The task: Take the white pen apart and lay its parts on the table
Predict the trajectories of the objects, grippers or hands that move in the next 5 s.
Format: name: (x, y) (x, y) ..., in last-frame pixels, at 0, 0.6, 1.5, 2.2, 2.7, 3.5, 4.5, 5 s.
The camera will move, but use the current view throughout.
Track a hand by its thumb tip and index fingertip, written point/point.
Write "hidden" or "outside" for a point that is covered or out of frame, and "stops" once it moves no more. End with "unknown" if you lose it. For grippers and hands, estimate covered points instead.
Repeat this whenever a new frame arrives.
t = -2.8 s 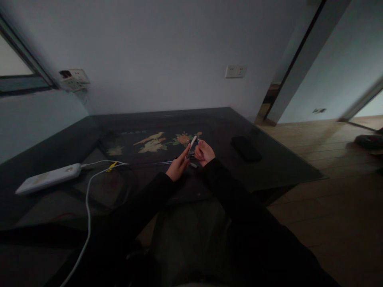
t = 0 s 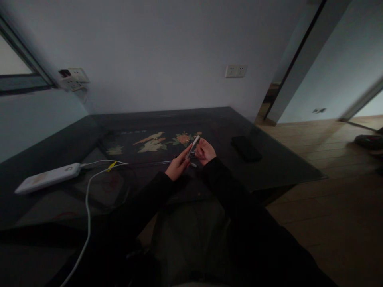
white pen barrel: (193, 146) (181, 143) (186, 145) (177, 142) (179, 152) hidden hidden hidden
small black and white pen part: hidden (190, 145) hidden (189, 148) (188, 147) (184, 150) stops
left hand: (190, 160)/(190, 145) (184, 155)/(184, 148) (183, 156)/(184, 154) (172, 150)/(175, 146) (171, 157)/(174, 155) (183, 156)/(185, 150) (182, 155)/(184, 152) (186, 158)/(185, 147)
right hand: (200, 138)/(197, 141) (189, 145)/(189, 147) (181, 155)/(185, 154) (187, 147)/(191, 148) (186, 149)/(190, 149) (183, 153)/(183, 156) (181, 158)/(183, 154) (183, 152)/(185, 152)

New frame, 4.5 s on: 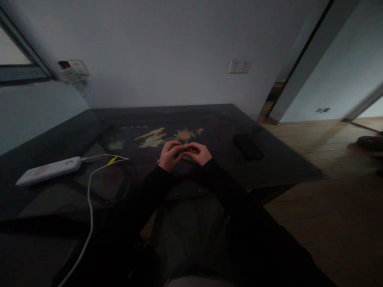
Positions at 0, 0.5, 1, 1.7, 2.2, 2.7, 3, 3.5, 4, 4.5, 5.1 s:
white pen barrel: hidden hidden hidden (182, 148) (172, 153) (178, 151) (172, 144) (193, 137) (189, 137) (186, 137) (185, 138)
small black and white pen part: (185, 147) (186, 146) (187, 147) (173, 140) (162, 135) (158, 133) (145, 131) (173, 129) (173, 133) stops
left hand: (183, 151)/(185, 148) (188, 155)/(187, 143) (187, 150)/(190, 151) (186, 152)/(188, 154) (161, 134)/(166, 137) (155, 134)/(160, 134) (143, 132)/(149, 131) (170, 129)/(175, 131) (173, 134)/(174, 133) stops
right hand: (182, 154)/(184, 150) (184, 149)/(186, 148) (187, 151)/(186, 150) (185, 155)/(185, 151) (175, 148)/(175, 148) (162, 156)/(162, 150) (168, 145)/(167, 144) (195, 136)/(186, 135) unknown

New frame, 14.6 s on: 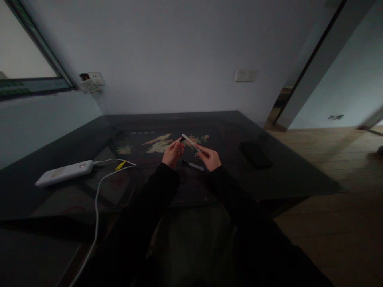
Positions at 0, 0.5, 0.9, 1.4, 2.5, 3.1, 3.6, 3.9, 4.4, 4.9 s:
white pen barrel: (193, 143) (188, 146) (194, 141) (194, 142) (192, 142) (190, 144) (200, 138) (210, 135) (210, 145) (209, 148)
left hand: (181, 141)/(183, 141) (180, 140)/(183, 138) (181, 141)/(183, 139) (182, 142)/(183, 138) (180, 140)/(183, 141) (179, 140)/(182, 142) (179, 140)/(182, 141) (179, 139)/(182, 139) (186, 145)/(181, 139) (188, 147)/(184, 141)
right hand: (197, 154)/(194, 144) (194, 156)/(190, 147) (199, 152)/(196, 143) (199, 152)/(195, 143) (197, 153)/(193, 144) (196, 154)/(192, 145) (203, 149)/(202, 138) (210, 145)/(211, 136) (210, 149)/(211, 146) unknown

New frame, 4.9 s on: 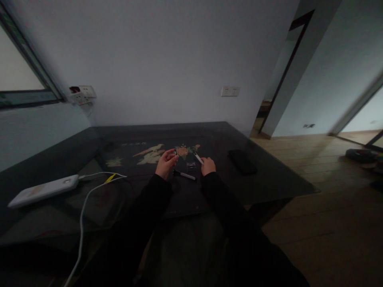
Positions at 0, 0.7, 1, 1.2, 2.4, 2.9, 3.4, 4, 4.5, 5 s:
white pen barrel: (200, 157) (199, 160) (199, 161) (200, 165) (202, 172) (202, 172) (202, 172) (202, 172) hidden hidden
small black and white pen part: (175, 151) (177, 153) (180, 154) (182, 159) (188, 164) (187, 163) (187, 164) hidden hidden hidden
left hand: (179, 157)/(175, 151) (181, 158)/(178, 153) (183, 158)/(181, 155) (186, 163)/(183, 157) (188, 166)/(188, 161) (190, 170)/(189, 162) (188, 172)/(189, 163) (187, 166)/(188, 162) (189, 168)/(189, 167) (188, 167)/(188, 167)

